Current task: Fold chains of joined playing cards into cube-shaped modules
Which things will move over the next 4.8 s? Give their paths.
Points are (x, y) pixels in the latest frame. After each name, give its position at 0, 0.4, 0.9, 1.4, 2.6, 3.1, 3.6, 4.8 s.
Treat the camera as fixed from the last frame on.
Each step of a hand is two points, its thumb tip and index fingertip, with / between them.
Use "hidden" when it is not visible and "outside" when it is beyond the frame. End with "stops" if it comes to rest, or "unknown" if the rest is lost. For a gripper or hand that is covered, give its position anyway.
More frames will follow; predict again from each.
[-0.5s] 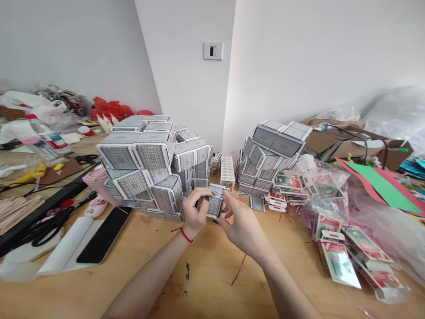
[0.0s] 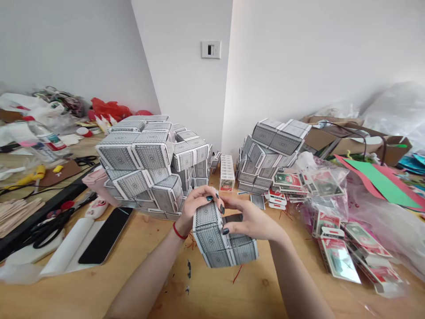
L-shaped module of playing-card cubes: (221, 237) (222, 228) (224, 222) (227, 202) (229, 203) (228, 203) (229, 196) (227, 211)
left hand: (211, 198)/(215, 198) (209, 195)/(223, 188) (219, 198)/(225, 192) (211, 196)/(216, 178) (226, 217)/(224, 201) (222, 212)/(222, 202) (216, 196)/(213, 185) (223, 210)/(226, 196)
right hand: (222, 234)/(214, 205) (221, 227)/(215, 201) (231, 206)/(230, 186) (242, 210)/(240, 184) (235, 215)/(234, 189) (233, 212)/(234, 189) (244, 196)/(247, 171) (234, 202)/(235, 202)

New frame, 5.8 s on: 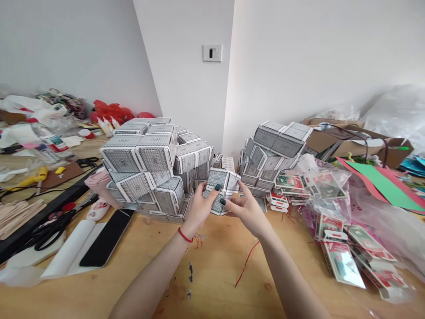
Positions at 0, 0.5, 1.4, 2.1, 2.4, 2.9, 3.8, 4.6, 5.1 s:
L-shaped module of playing-card cubes: (221, 190) (221, 192) (215, 187) (223, 199) (222, 202) stops
left hand: (218, 188)/(214, 183) (217, 187)/(215, 183) (211, 185)/(206, 178) (214, 189)/(217, 195) (220, 207)/(222, 196) (216, 217)/(219, 211) (219, 215)/(223, 200) (216, 218)/(223, 194) (220, 219)/(225, 195)
right hand: (224, 200)/(238, 182) (228, 205)/(234, 180) (229, 207)/(226, 191) (229, 213)/(229, 210) (228, 216)/(227, 212) (226, 216)/(225, 215) (224, 213)/(226, 213) (223, 217)/(226, 219) (229, 219)/(231, 219)

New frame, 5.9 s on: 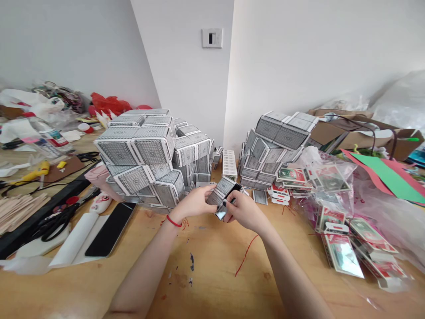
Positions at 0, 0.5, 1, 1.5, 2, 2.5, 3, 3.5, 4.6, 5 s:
L-shaped module of playing-card cubes: (223, 195) (223, 194) (225, 192) (224, 182) (228, 176) (228, 175) (225, 178) (212, 199) (211, 210) (212, 203)
left hand: (218, 209)/(224, 188) (217, 209)/(223, 188) (217, 202)/(217, 186) (218, 196)/(216, 178) (224, 201)/(218, 171) (224, 199)/(216, 171) (222, 197)/(214, 171) (214, 184)/(212, 172) (223, 193)/(221, 186) (218, 183)/(215, 180)
right hand: (228, 207)/(228, 206) (229, 208)/(226, 205) (223, 202)/(228, 210) (225, 189)/(227, 195) (229, 185)/(233, 189) (229, 187)/(235, 190) (233, 183)/(224, 188) (217, 210)/(218, 198) (231, 205)/(229, 209) (223, 200)/(233, 174)

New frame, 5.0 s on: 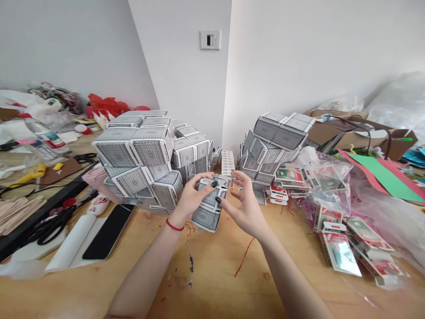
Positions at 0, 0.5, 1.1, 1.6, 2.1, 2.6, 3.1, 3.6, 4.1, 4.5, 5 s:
L-shaped module of playing-card cubes: (211, 204) (212, 204) (213, 199) (217, 195) (219, 194) (221, 203) (215, 216) stops
left hand: (216, 184)/(214, 180) (217, 186)/(215, 182) (212, 184)/(206, 169) (216, 199)/(214, 175) (217, 203)/(219, 179) (214, 197)/(219, 182) (217, 204)/(225, 192) (216, 208)/(226, 196) (217, 209)/(228, 197) (216, 210)/(228, 198) (218, 208)/(224, 197)
right hand: (222, 200)/(232, 174) (224, 203)/(221, 181) (225, 197)/(224, 179) (226, 198)/(227, 180) (223, 199)/(226, 185) (224, 200)/(239, 173) (220, 210)/(220, 191) (225, 207)/(224, 205) (227, 207)/(226, 208) (227, 208)/(226, 201) (223, 207)/(217, 193)

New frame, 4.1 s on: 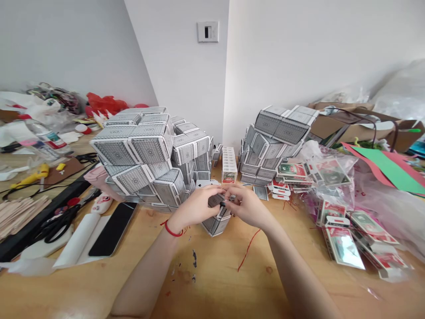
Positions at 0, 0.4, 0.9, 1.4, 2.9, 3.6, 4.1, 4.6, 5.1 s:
L-shaped module of playing-card cubes: (217, 214) (218, 214) (218, 213) (219, 213) (226, 207) (229, 197) (224, 189) (226, 191) (229, 183)
left hand: (218, 205)/(229, 194) (218, 207)/(229, 194) (220, 205)/(225, 193) (219, 200)/(228, 193) (226, 202)/(229, 183) (224, 193)/(230, 180) (214, 181)/(219, 170) (217, 183)/(220, 173) (208, 175)/(212, 168)
right hand: (228, 204)/(228, 205) (229, 204)/(227, 197) (225, 203)/(218, 190) (225, 198)/(217, 187) (231, 199)/(226, 180) (236, 188)/(233, 178) (238, 189)/(230, 178) (234, 188)/(230, 178) (241, 178)/(236, 176)

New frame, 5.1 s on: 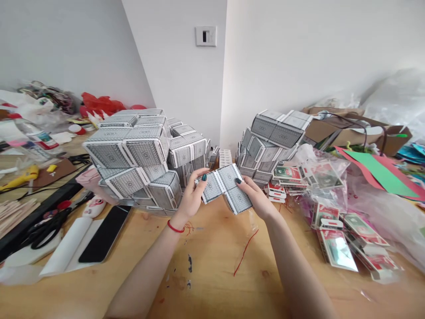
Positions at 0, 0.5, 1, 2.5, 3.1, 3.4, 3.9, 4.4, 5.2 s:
L-shaped module of playing-card cubes: (225, 186) (227, 193) (228, 193) (225, 181) (229, 194) (227, 192) (217, 181) (214, 187) (225, 190)
left hand: (204, 178)/(208, 171) (206, 179)/(211, 173) (212, 183)/(210, 166) (212, 184)/(210, 177) (218, 189)/(219, 189) (218, 190)/(213, 182) (205, 180)/(203, 178) (212, 189)/(213, 180) (225, 193)/(219, 177)
right hand: (238, 181)/(233, 179) (230, 181)/(223, 185) (231, 182)/(228, 178) (240, 178)/(236, 172) (228, 187)/(229, 181) (227, 190)/(230, 176) (228, 198)/(223, 187) (226, 196)/(222, 189) (231, 190)/(231, 177)

